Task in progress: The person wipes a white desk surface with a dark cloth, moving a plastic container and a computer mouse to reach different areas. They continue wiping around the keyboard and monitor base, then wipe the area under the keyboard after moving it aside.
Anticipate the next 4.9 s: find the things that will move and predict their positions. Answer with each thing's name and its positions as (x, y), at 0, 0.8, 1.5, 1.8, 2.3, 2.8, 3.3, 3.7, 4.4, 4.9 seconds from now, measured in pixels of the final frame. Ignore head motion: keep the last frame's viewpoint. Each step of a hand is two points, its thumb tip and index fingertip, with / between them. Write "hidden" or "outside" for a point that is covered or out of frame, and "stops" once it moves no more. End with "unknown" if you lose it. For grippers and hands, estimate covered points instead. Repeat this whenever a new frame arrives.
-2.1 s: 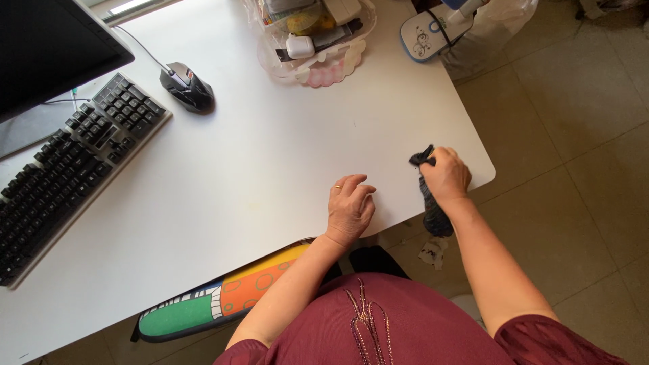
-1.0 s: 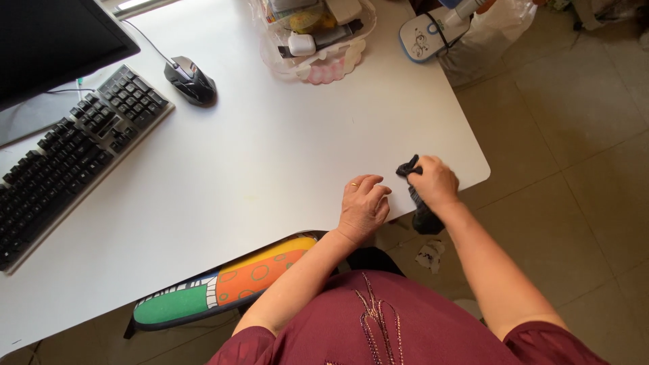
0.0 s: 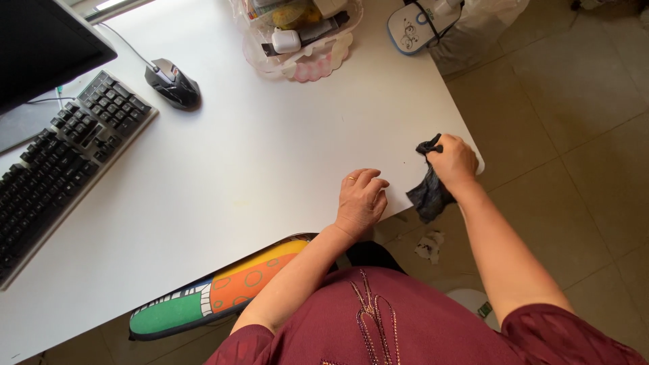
dark patterned cloth: (430, 186) (390, 203) (409, 180) (398, 207) (408, 201) (385, 190) (389, 186) (360, 200) (449, 166) (365, 178)
left hand: (381, 192)/(385, 187) (377, 189)/(382, 176) (363, 178)/(368, 166) (361, 177)/(365, 167) (357, 176)/(362, 169) (355, 177)/(360, 169) (348, 175)/(353, 167) (337, 164)/(334, 150) (280, 164)/(275, 150) (292, 169)/(288, 157)
right hand: (432, 159)/(436, 156) (387, 161)/(389, 159) (420, 140)/(423, 137) (404, 171)/(408, 167) (414, 172)/(417, 166) (384, 151)/(386, 146) (390, 150)/(394, 145) (343, 155)/(347, 151) (464, 124)/(470, 120) (356, 144)/(351, 125)

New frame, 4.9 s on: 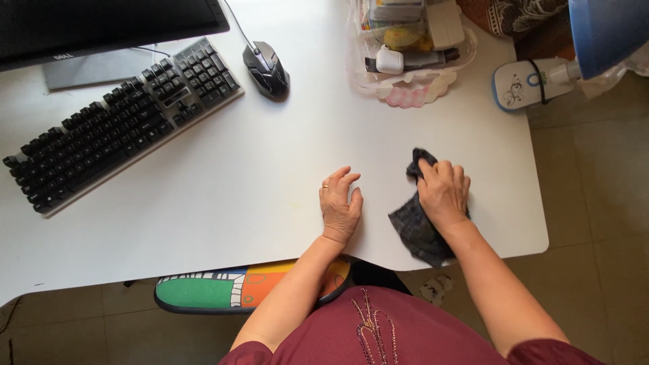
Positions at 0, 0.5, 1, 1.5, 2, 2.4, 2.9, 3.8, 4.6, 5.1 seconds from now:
dark patterned cloth: (420, 216) (417, 215) (412, 209) (410, 207) (409, 214) (418, 210) (432, 209) (405, 225) (531, 241) (468, 218)
left hand: (357, 189)/(358, 177) (370, 192)/(373, 180) (372, 193)/(375, 182) (373, 192)/(376, 182) (373, 192)/(376, 181) (374, 192)/(377, 181) (376, 192)/(379, 182) (376, 192)/(373, 174) (374, 187)/(364, 161) (375, 189)/(364, 163)
right hand: (421, 179)/(422, 160) (419, 177)/(418, 160) (415, 172)/(413, 154) (414, 171)/(414, 151) (415, 179)/(415, 160) (427, 173)/(429, 156) (444, 174)/(448, 157) (404, 190)/(403, 169) (576, 224)/(573, 224) (451, 223)/(461, 208)

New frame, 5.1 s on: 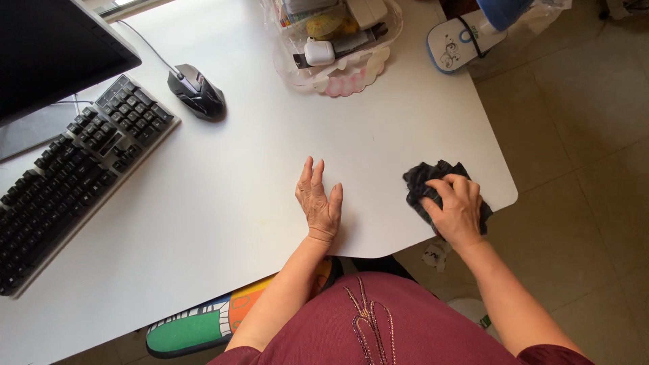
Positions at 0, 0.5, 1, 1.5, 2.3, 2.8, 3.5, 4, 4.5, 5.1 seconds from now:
dark patterned cloth: (441, 191) (446, 190) (458, 189) (458, 190) (455, 190) (454, 189) (458, 193) (456, 193) (457, 191) (474, 191)
right hand: (426, 199)/(432, 182) (440, 193)/(448, 177) (443, 192)/(449, 176) (442, 192)/(453, 177) (442, 190)/(449, 175) (443, 191)/(449, 175) (446, 186)/(457, 176) (442, 191)/(451, 179) (443, 191)/(450, 179) (462, 193)/(468, 181)

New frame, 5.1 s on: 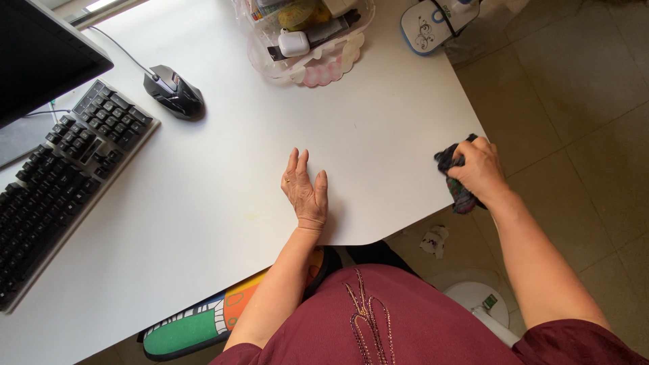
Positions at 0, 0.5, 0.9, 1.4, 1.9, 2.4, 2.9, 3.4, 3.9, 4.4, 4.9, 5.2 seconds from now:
dark patterned cloth: (461, 172) (460, 173) (460, 170) (420, 165) (404, 156) (393, 78) (332, 140) (212, 214) (178, 215) (180, 203) (179, 200) (183, 192)
black computer mouse: (174, 92) (174, 92) (174, 92) (174, 92) (174, 92) (174, 92) (174, 92) (174, 92) (174, 92) (160, 99) (166, 45) (162, 18)
left hand: (323, 172)/(306, 151) (323, 172)/(306, 151) (323, 172)/(306, 151) (361, 184)/(355, 158) (399, 202)/(399, 155) (394, 117)/(384, 73) (338, 185)/(318, 148) (243, 249)/(202, 232) (199, 243)/(168, 225) (201, 226)/(157, 216) (202, 222)/(156, 212) (208, 215)/(159, 204)
right hand: (449, 175)/(455, 163) (449, 175)/(456, 164) (450, 168)/(458, 157) (402, 147)/(413, 137) (396, 181)/(401, 150) (387, 97)/(388, 73) (329, 164)/(320, 144) (221, 236)/(197, 227) (183, 233)/(161, 220) (173, 147)/(154, 96) (176, 70)/(150, 11) (174, 40)/outside

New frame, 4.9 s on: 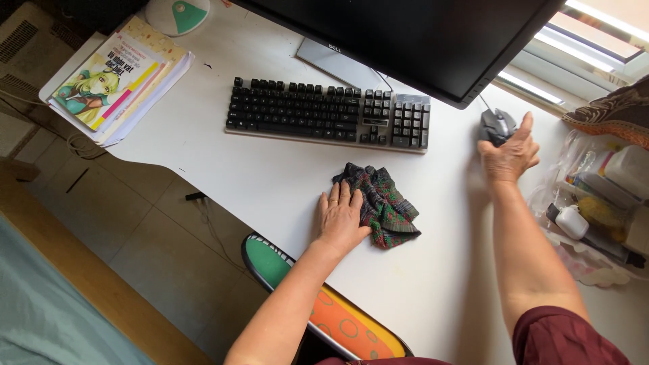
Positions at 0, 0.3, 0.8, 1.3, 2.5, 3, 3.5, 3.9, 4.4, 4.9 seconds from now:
dark patterned cloth: (379, 204) (387, 203) (458, 205) (471, 144) (409, 226) (359, 218) (295, 209) (294, 209) (296, 210) (300, 199)
black computer mouse: (498, 129) (519, 116) (520, 132) stops
black and silver keyboard: (328, 115) (328, 115) (328, 115) (328, 115) (328, 115) (328, 115) (328, 115) (337, 123) (347, 134) (366, 153)
left hand: (370, 230)/(358, 191) (377, 232)/(367, 191) (436, 230)/(444, 190) (417, 228)/(422, 207) (394, 225)/(385, 204) (336, 205)/(328, 189) (227, 113)/(223, 112) (239, 97)/(240, 109) (261, 136)/(265, 148) (302, 186)/(311, 175)
right hand: (483, 146)/(530, 114) (506, 133)/(553, 100) (431, 221)/(445, 178) (460, 129)/(474, 110) (388, 228)/(380, 213) (340, 217)/(334, 205) (277, 214)/(267, 198) (275, 216)/(264, 199) (272, 214)/(264, 198) (307, 217)/(312, 212)

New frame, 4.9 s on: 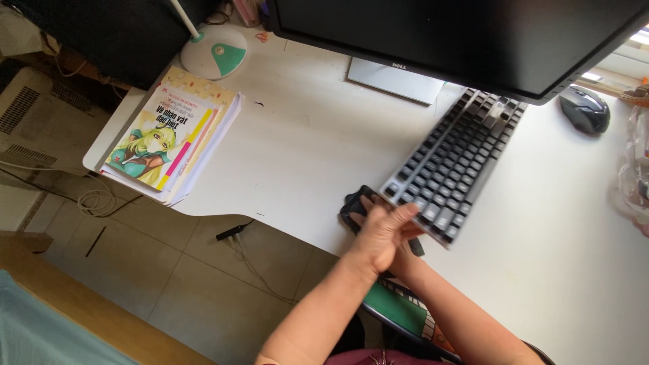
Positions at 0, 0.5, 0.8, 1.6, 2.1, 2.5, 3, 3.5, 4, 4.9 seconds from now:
dark patterned cloth: (365, 211) (437, 181) (427, 137) (411, 163) (424, 135) (429, 129) (434, 164) (336, 160) (392, 135) (344, 114)
black and silver keyboard: (458, 157) (501, 170) (501, 181) (496, 165) (496, 171) (492, 170) (491, 165) (486, 162) (495, 166) (497, 164)
left hand: (420, 202)/(410, 188) (476, 226)/(482, 203) (465, 224)/(486, 196) (452, 207)/(469, 182) (458, 215)/(475, 200) (445, 207)/(467, 166) (449, 206)/(465, 185) (442, 203)/(449, 182) (441, 200)/(451, 188) (435, 190)/(450, 174)
right hand: (377, 228)/(379, 223) (443, 172)/(445, 152) (439, 129)/(430, 107) (396, 153)/(398, 137) (428, 122)/(430, 105) (424, 124)/(432, 107) (413, 136)/(427, 120) (325, 149)/(318, 133) (381, 113)/(391, 99) (328, 100)/(330, 83)

